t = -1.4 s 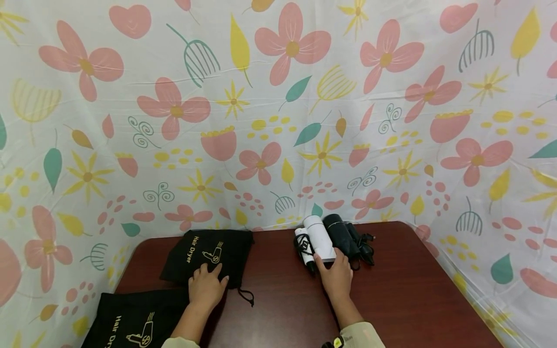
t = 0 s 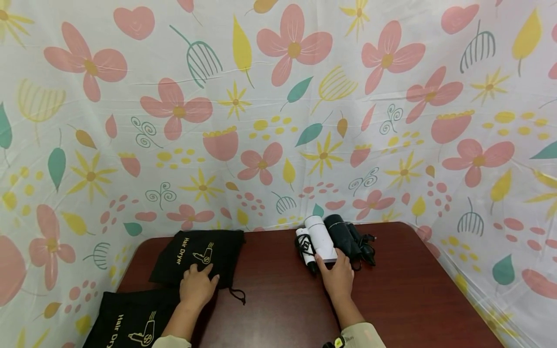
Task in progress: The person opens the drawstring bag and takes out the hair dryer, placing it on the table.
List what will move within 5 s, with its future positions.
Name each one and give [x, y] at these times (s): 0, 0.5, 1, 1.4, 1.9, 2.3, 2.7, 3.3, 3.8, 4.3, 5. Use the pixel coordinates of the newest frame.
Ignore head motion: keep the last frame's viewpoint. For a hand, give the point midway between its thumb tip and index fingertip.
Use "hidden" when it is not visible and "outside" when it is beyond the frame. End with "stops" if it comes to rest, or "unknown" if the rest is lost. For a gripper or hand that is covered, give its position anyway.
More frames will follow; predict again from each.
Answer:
black drawstring hair dryer bag: [198, 257] [192, 258] [188, 259] [184, 259] [180, 259] [176, 260] [174, 259] [168, 260] [165, 261] stops
left hand: [223, 270] [218, 270] [214, 270] [211, 270] [207, 271] [204, 270] [199, 269] [193, 270] [190, 270] stops

